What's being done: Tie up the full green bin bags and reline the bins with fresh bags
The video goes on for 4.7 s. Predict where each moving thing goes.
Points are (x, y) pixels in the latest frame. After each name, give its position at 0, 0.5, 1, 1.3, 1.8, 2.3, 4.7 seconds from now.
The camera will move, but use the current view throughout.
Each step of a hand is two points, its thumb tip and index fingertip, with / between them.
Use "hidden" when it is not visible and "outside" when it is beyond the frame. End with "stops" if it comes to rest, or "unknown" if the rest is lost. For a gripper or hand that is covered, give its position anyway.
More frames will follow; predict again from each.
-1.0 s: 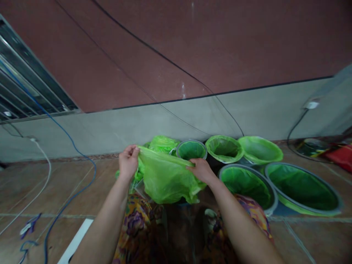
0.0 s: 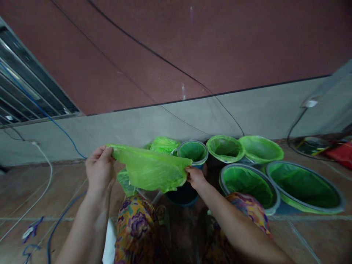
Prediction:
green plastic bin bag: (154, 169) (156, 167) (157, 173) (166, 163) (170, 170) (161, 174) (181, 182)
left hand: (113, 148)/(109, 152) (108, 164)/(105, 168) (108, 170)/(106, 175) (114, 172)/(113, 175) (144, 162)/(140, 151) (146, 153)/(147, 156) (160, 167)/(161, 174)
right hand: (184, 166)/(186, 167) (198, 161)/(197, 144) (193, 160)/(191, 160) (207, 133)/(204, 133) (176, 143)/(173, 144) (181, 163)/(174, 158) unknown

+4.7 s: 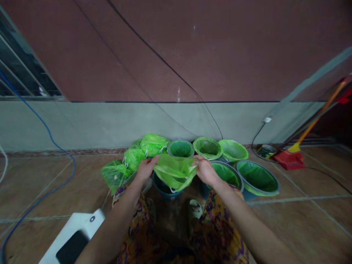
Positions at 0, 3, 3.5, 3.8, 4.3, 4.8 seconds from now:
green plastic bin bag: (175, 172) (173, 179) (171, 178) (170, 181) (174, 179) (172, 179)
left hand: (158, 158)/(158, 165) (161, 179)/(161, 176) unknown

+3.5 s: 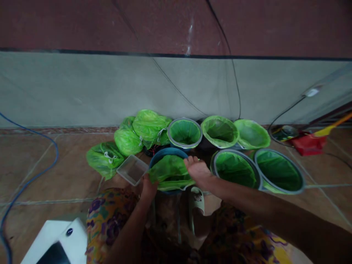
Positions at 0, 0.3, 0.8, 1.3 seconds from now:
right hand: (190, 167)/(186, 165) (186, 171)/(183, 174) (183, 152)/(183, 153) (182, 154)/(183, 156)

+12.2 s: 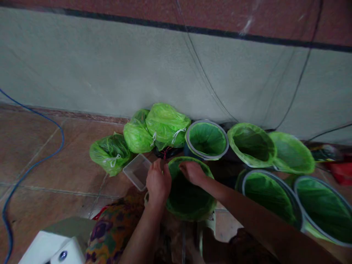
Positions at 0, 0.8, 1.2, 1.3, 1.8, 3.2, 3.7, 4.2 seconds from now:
green plastic bin bag: (188, 191) (189, 189) (187, 194) (188, 194) stops
left hand: (164, 165)/(160, 160) (173, 172)/(168, 160) (171, 165)/(162, 164) (172, 161)/(169, 164) (174, 166)/(175, 166) (178, 165)/(178, 161) (180, 169)/(179, 167) (175, 176)/(164, 165)

